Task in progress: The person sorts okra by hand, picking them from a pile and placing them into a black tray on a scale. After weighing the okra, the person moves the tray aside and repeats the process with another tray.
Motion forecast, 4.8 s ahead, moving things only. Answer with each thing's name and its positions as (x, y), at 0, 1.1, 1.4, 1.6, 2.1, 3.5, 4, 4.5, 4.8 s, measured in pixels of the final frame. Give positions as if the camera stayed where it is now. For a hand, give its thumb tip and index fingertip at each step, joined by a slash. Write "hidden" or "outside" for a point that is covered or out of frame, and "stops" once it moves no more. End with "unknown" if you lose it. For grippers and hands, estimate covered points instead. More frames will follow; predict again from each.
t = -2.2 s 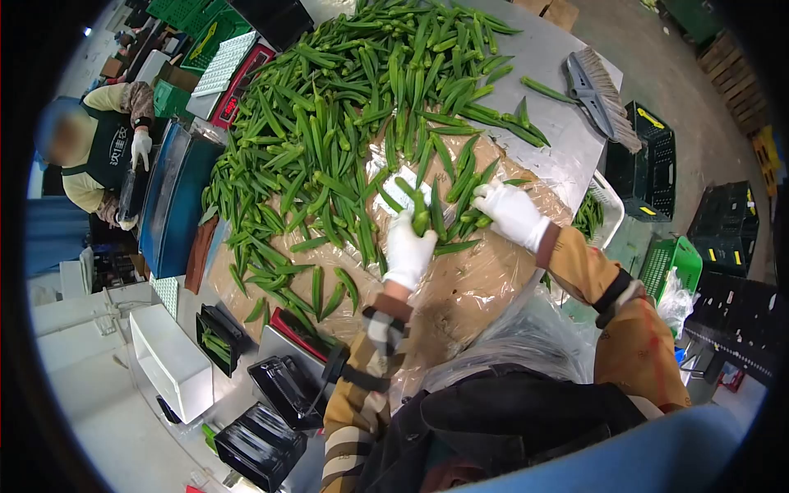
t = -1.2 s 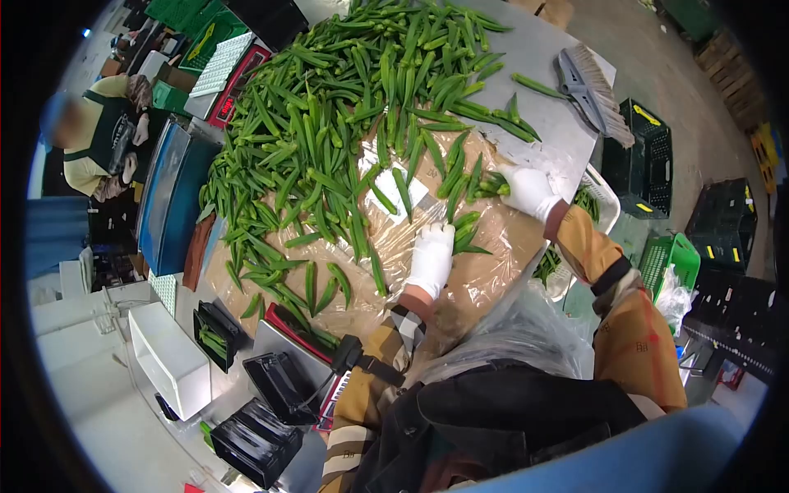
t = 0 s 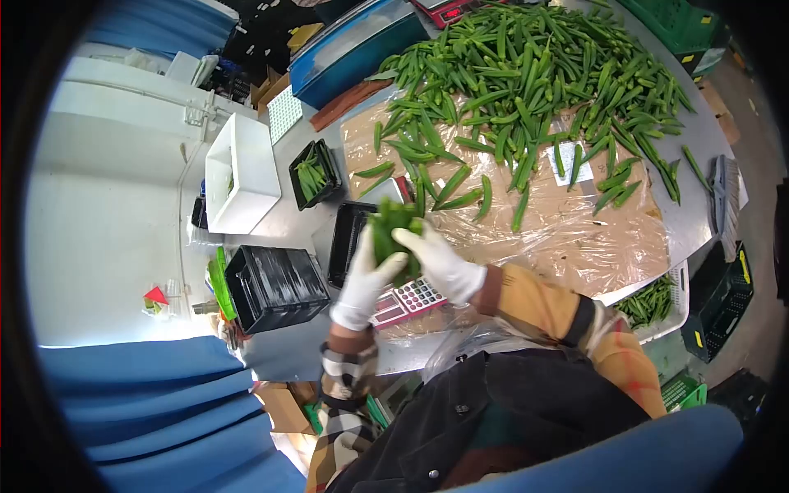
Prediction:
black plastic tray: (350, 243) (350, 243) (350, 243) (350, 243) (350, 243) (359, 230) (314, 173) stops
bunch of okra: (396, 237) (356, 250) (356, 250) (356, 250) (356, 250) (359, 231) (312, 176) stops
curved okra pod: (486, 197) (486, 197) (486, 197) (486, 197) (486, 197) (486, 197) (486, 197) (533, 211) hidden
left hand: (404, 255)/(390, 217) (326, 289)/(315, 278) (336, 292)/(328, 280) (332, 295)/(326, 283) (332, 294)/(324, 283) (330, 259)/(331, 251) (308, 203)/(310, 203) (255, 273)/(250, 271) (250, 274)/(252, 278)
right hand: (398, 231)/(389, 218) (535, 250)/(530, 248) (511, 217)/(525, 210) (504, 214)/(519, 206) (388, 260)/(390, 254) (461, 269)/(455, 264) (487, 242)/(491, 227) (536, 225)/(542, 213) (667, 296)/(682, 293)

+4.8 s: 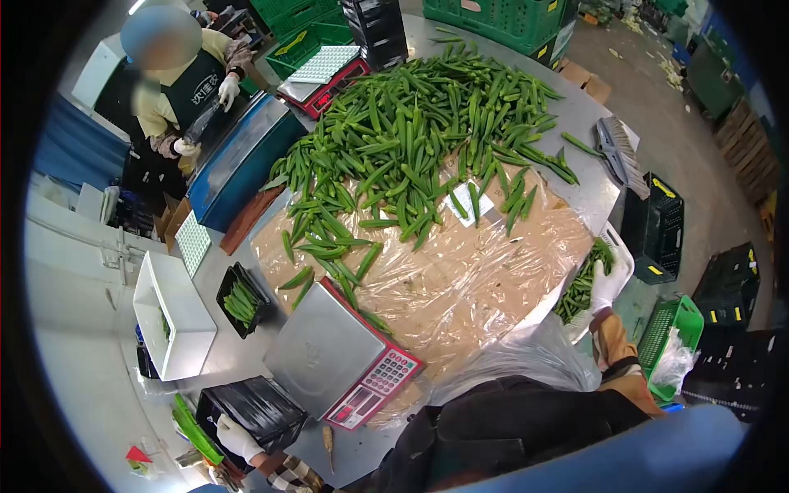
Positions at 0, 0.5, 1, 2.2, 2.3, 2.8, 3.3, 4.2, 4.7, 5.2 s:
black plastic tray: (222, 425) (249, 392) (312, 355) (312, 362) stops
curved knife with wooden handle: (328, 445) (328, 445) (328, 445) (328, 445) (328, 445) (328, 445) (328, 445) (328, 445) (336, 431) (369, 416)
okra pod: hidden hidden hidden hidden hidden hidden (476, 211) (326, 461) (326, 447) (381, 433)
loose heap of okra: hidden hidden hidden (444, 238) (450, 250) (458, 279) stops
left hand: (223, 414)/(226, 416) (258, 402)/(257, 403) (326, 361)/(308, 349) (449, 224)/(430, 207) (457, 250)/(443, 229) (478, 307)/(470, 283) (475, 227)/(470, 209) (321, 446)/(324, 445) (325, 437)/(325, 437) (388, 421)/(378, 410)
right hand: (605, 262)/(616, 251) (503, 225)/(513, 230) (601, 258)/(606, 259) (448, 207)/(449, 192) (467, 216)/(465, 207) (516, 236)/(509, 236) (614, 265)/(614, 256) (454, 352)/(439, 334) (456, 367)/(443, 348) (401, 403)/(390, 402)

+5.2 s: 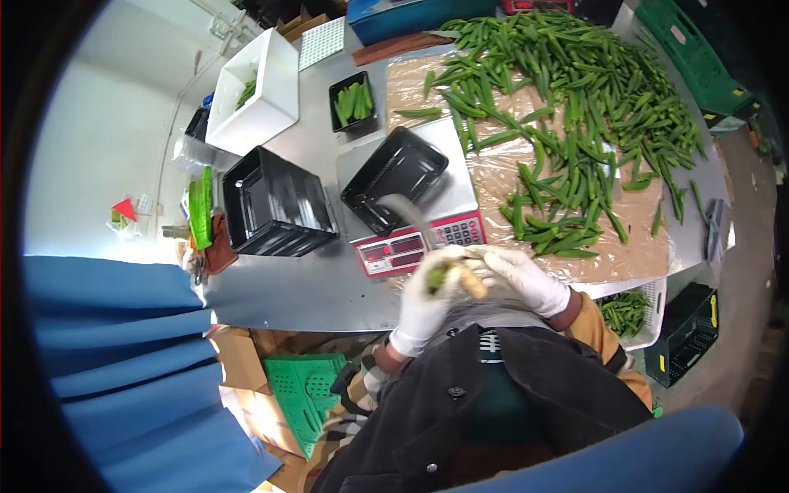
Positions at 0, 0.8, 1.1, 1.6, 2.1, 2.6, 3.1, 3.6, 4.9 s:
curved knife with wooden handle: (441, 250) (626, 281) (627, 343) (661, 267) (663, 239) stops
okra pod: (436, 279) (623, 279) (643, 309) (459, 219) (500, 244) (504, 240) (504, 236) hidden hidden
left hand: (455, 269)/(453, 251) (618, 285)/(619, 277) (639, 311)/(643, 306) (475, 226)/(475, 227) (515, 250)/(517, 249) (517, 245)/(519, 244) (516, 243)/(516, 240) (542, 220)/(542, 210) (537, 208)/(533, 190)
right hand: (485, 257)/(467, 252) (624, 302)/(630, 298) (649, 333)/(645, 331) (648, 269)/(652, 267) (561, 211)/(559, 201) (603, 232)/(602, 234) (656, 287)/(660, 281) (595, 234)/(599, 221) (606, 226)/(612, 212)

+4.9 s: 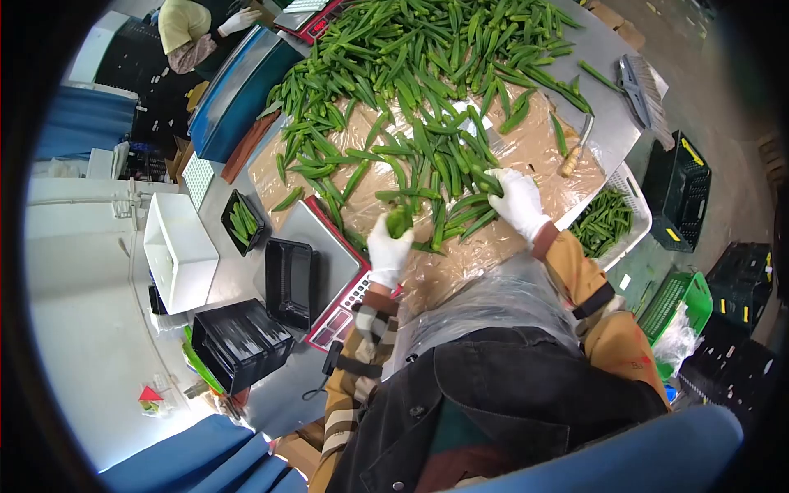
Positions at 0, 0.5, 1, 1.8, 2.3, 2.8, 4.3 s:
black plastic tray: (291, 283) (291, 283) (291, 283) (291, 283) (291, 283) (291, 283) (231, 229)
bunch of okra: (398, 221) (420, 215) (421, 233) (431, 248) (316, 273) (275, 287) (229, 231)
left hand: (411, 228)/(398, 214) (430, 228)/(416, 206) (406, 244)/(407, 227) (414, 257)/(424, 237) (309, 295)/(296, 266) (239, 316)/(241, 302) (249, 258)/(250, 256)
right hand: (492, 195)/(491, 176) (478, 196)/(473, 190) (475, 204)/(467, 191) (435, 235)/(425, 237) (305, 266)/(298, 269) (402, 230)/(395, 227) (472, 234)/(470, 237)

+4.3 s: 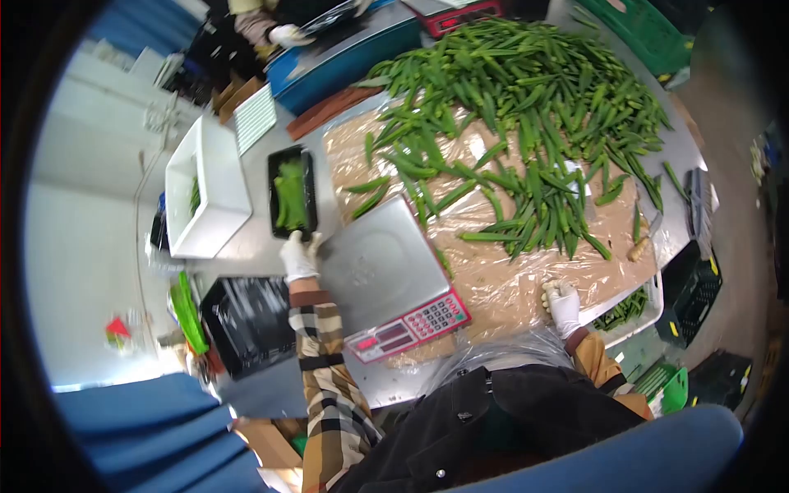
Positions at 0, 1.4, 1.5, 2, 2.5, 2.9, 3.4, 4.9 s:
black plastic tray: hidden (198, 323) (201, 301) (335, 306) stops
bunch of okra: hidden (521, 222) (552, 231) (616, 252) (601, 246) (580, 179) (579, 202) (590, 208)
left hand: (303, 232)/(303, 231) (218, 351)/(218, 351) (248, 352)/(242, 349) (426, 294)/(420, 282) (536, 246)/(533, 225) (510, 185)/(514, 168) (518, 219)/(508, 206) (551, 229)/(541, 214)
right hand: (547, 286)/(544, 289) (533, 243)/(519, 236) (560, 249)/(539, 239) (613, 252)/(608, 248) (602, 256)/(605, 243) (585, 186)/(591, 178) (586, 214)/(592, 201) (593, 215)/(598, 201)

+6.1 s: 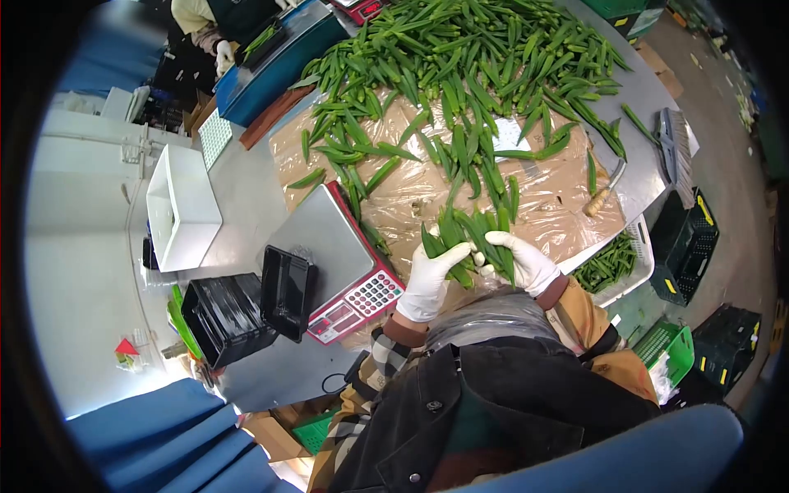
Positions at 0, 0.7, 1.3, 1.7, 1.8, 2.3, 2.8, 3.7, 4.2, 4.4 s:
black plastic tray: (287, 292) (287, 292) (287, 292) (287, 291) (284, 292) (317, 254) (314, 255) (315, 256) (271, 207) (247, 191)
bunch of okra: (469, 243) (282, 286) (281, 297) (290, 291) (287, 290) (320, 254) (316, 257) (315, 257) (272, 208) (247, 192)
okra pod: hidden hidden (506, 201) (506, 201) (506, 201) (514, 195) (431, 220) hidden hidden hidden
left hand: (466, 247)/(464, 232) (271, 294)/(265, 270) (245, 343)/(248, 329) (268, 336)/(261, 332) (276, 321)/(258, 319) (311, 289)/(294, 274) (303, 300)/(285, 286) (278, 312)/(267, 301) (263, 244)/(263, 238) (245, 217)/(246, 218)
right hand: (488, 237)/(474, 240) (275, 301)/(270, 286) (470, 246)/(459, 245) (513, 255)/(507, 252) (511, 251)/(506, 247) (508, 208)/(520, 199) (448, 252)/(449, 236) (596, 262)/(596, 260) (558, 256)/(583, 260) (557, 257)/(583, 260)

